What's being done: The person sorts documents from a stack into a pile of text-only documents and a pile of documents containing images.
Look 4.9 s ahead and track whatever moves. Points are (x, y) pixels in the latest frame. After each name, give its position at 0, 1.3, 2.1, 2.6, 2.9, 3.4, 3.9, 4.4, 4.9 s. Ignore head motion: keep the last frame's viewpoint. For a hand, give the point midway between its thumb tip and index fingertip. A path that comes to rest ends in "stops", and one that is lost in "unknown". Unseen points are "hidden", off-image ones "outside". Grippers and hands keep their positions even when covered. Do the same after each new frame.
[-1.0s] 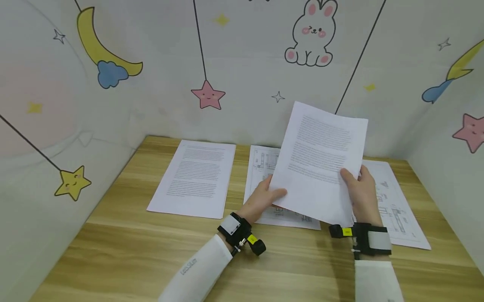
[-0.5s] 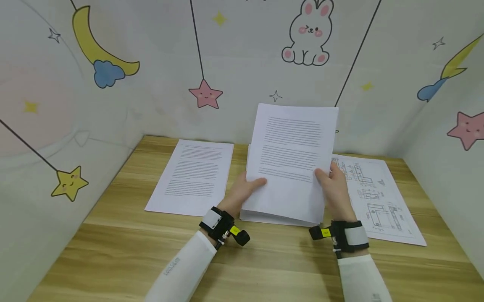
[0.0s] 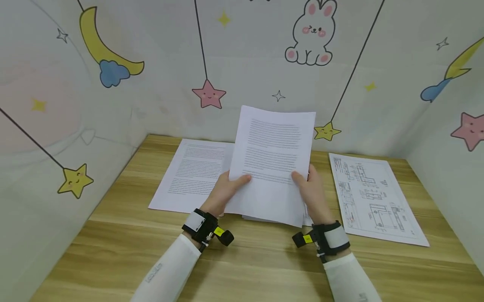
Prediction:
text page with blank lower part: (271, 164) (215, 166) (198, 172) stops
left hand: (246, 174) (189, 171) (171, 173) (167, 174) (166, 178) (175, 169) (200, 163) (238, 165) (264, 170)
right hand: (291, 167) (237, 174) (220, 180) (216, 186) (216, 187) (222, 188) (255, 178) (294, 170) (334, 168)

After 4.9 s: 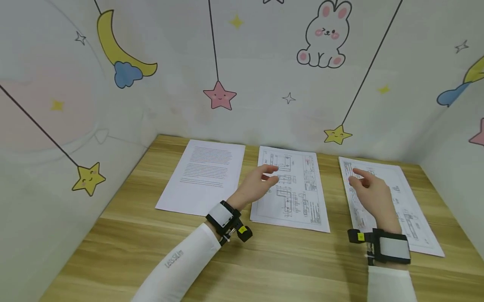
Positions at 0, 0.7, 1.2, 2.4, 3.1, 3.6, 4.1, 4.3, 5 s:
technical drawing sheet: (395, 200) (395, 200) (395, 200) (395, 200) (381, 198) (378, 197) (373, 196) (369, 196) (354, 179)
left hand: (274, 173) (305, 182) (322, 193) (336, 204) (339, 205) (342, 204) (338, 201) (336, 201) (316, 189)
right hand: (345, 172) (395, 186) (398, 200) (396, 207) (398, 206) (398, 204) (395, 201) (391, 200) (383, 188)

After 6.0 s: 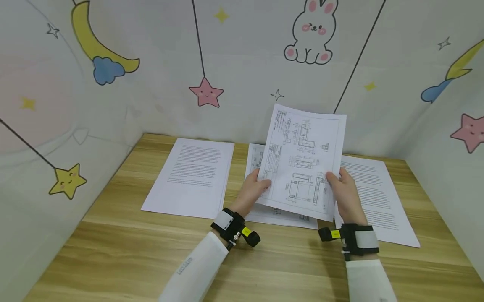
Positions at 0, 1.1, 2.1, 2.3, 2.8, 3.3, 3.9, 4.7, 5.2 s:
technical drawing sheet: (302, 161) (280, 182) stops
left hand: (266, 174) (249, 184) (245, 189) (243, 188) (246, 175) (275, 174) (307, 185) (322, 195) (326, 199)
right hand: (323, 167) (304, 177) (299, 187) (300, 188) (307, 183) (326, 180) (350, 182) (380, 198) (378, 198)

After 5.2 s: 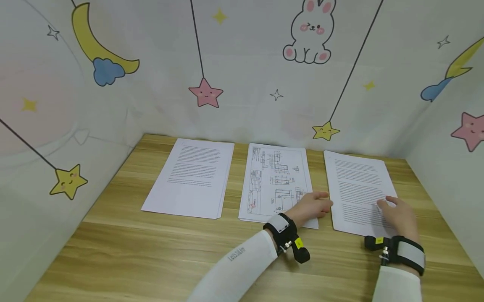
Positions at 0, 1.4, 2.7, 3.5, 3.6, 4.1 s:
full page of text: (363, 192) (361, 193) (358, 191) (352, 191) stops
left hand: (326, 198) (328, 197) (321, 196) (307, 192) (305, 192) (309, 192)

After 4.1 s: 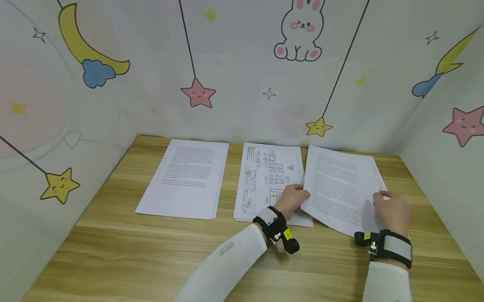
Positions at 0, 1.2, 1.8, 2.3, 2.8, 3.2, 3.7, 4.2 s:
full page of text: (340, 190) (313, 163) (278, 160) (251, 159) (229, 160) (209, 159) (191, 171) (188, 176)
left hand: (303, 190) (279, 175) (244, 175) (218, 174) (194, 173) (175, 176) (156, 181) (152, 183)
right hand: (373, 194) (345, 168) (303, 167) (277, 170) (251, 173) (231, 176) (214, 180) (211, 182)

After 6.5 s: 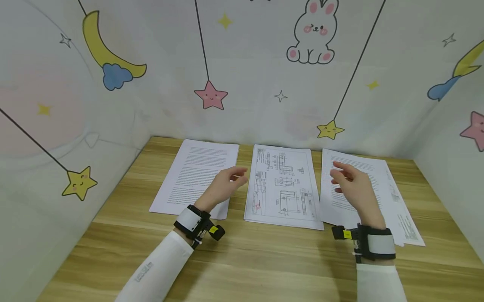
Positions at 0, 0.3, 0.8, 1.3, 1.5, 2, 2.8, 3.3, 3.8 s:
full page of text: (340, 198) (340, 198) (340, 198) (340, 198) (340, 198) (366, 193) (361, 189) (363, 188) (356, 178)
left hand: (243, 172) (259, 169) (293, 180) (314, 189) (317, 190) (317, 189) (323, 198) (327, 202) (309, 193)
right hand: (327, 166) (357, 172) (373, 183) (378, 193) (380, 193) (385, 192) unknown

